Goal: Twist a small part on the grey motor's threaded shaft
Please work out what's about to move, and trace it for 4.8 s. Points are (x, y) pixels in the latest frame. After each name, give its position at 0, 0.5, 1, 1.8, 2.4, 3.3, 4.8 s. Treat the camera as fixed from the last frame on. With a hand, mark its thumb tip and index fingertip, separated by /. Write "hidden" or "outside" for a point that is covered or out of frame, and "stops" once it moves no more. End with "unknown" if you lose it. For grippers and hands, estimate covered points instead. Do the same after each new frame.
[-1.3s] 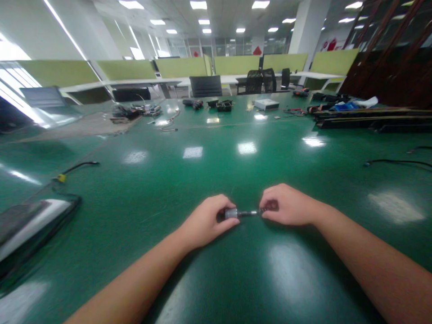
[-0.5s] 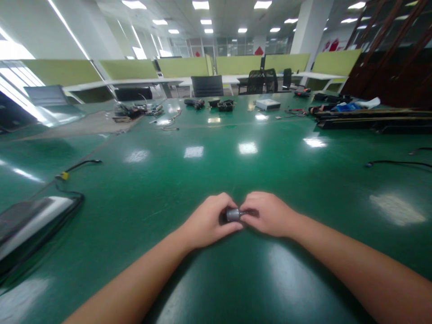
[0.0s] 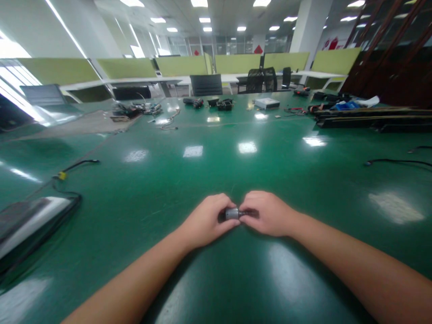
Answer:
small metal nut: (240, 213) (247, 214) (266, 211) (242, 214) stops
right hand: (243, 219)/(241, 218) (249, 220)/(249, 217) (271, 211)/(270, 211) (244, 221)/(244, 218) (244, 219)/(243, 218) (246, 220)/(246, 218) (241, 219)/(239, 218)

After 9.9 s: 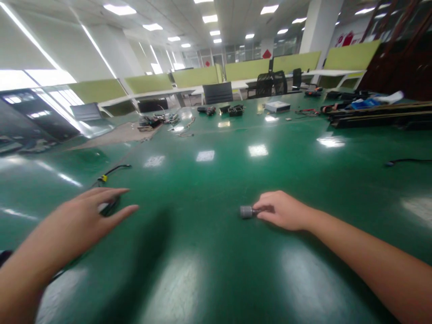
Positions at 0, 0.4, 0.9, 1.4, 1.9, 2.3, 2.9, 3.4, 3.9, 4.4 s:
small metal nut: (255, 212) (256, 210) (257, 210) (259, 211) (274, 210) (273, 209) (256, 207) stops
left hand: (155, 205)/(149, 193) (255, 220)/(251, 210) (254, 218)/(251, 209) (253, 217)/(250, 209) (253, 218)/(249, 209) (253, 218)/(249, 209) (254, 214)/(251, 205) (252, 216)/(252, 209) stops
right hand: (259, 216)/(253, 214) (260, 214)/(254, 212) (260, 215)/(257, 213) (263, 214)/(262, 213) (276, 215)/(277, 214) (276, 213)/(276, 212) (262, 213)/(255, 209) (260, 214)/(256, 212) (259, 215)/(258, 213) (260, 216)/(260, 213)

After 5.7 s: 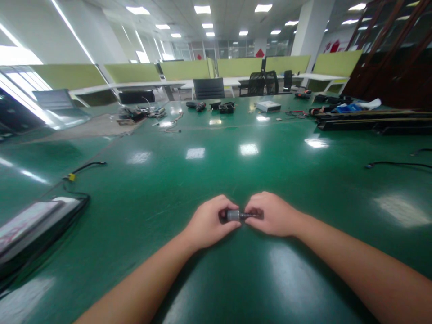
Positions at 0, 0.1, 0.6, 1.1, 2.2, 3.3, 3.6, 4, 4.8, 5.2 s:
small metal nut: (246, 215) (248, 215) (266, 209) (249, 213) (244, 214) (255, 215) (266, 212) (247, 214) (244, 214) (244, 214)
right hand: (248, 221)/(248, 219) (251, 221)/(251, 218) (270, 213)/(269, 211) (252, 217)/(252, 216) (248, 219)/(245, 217) (260, 219)/(259, 218) (271, 216)/(268, 214) (251, 220)/(249, 218) (247, 221)/(245, 218) (247, 219)/(246, 218)

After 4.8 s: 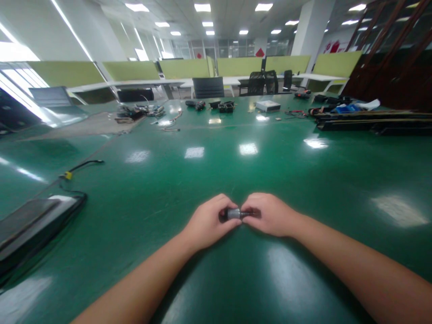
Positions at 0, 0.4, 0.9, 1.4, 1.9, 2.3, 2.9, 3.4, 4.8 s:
small metal nut: (242, 213) (243, 213) (248, 214) (260, 211) (251, 212) (242, 213) stops
right hand: (245, 220)/(243, 218) (246, 219)/(245, 217) (253, 219)/(250, 218) (265, 216)/(262, 215) (253, 219)/(251, 217) (244, 218)/(241, 216) stops

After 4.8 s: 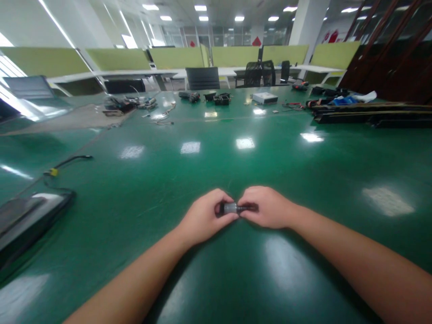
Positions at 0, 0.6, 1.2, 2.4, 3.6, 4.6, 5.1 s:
small metal nut: (240, 208) (239, 208) (261, 205) (238, 208) (260, 205) (239, 208) (239, 208)
right hand: (242, 214)/(239, 212) (241, 215)/(239, 213) (264, 210)/(262, 209) (240, 213)/(238, 212) (263, 210)/(260, 207) (242, 213)/(239, 212) (242, 213)/(239, 211)

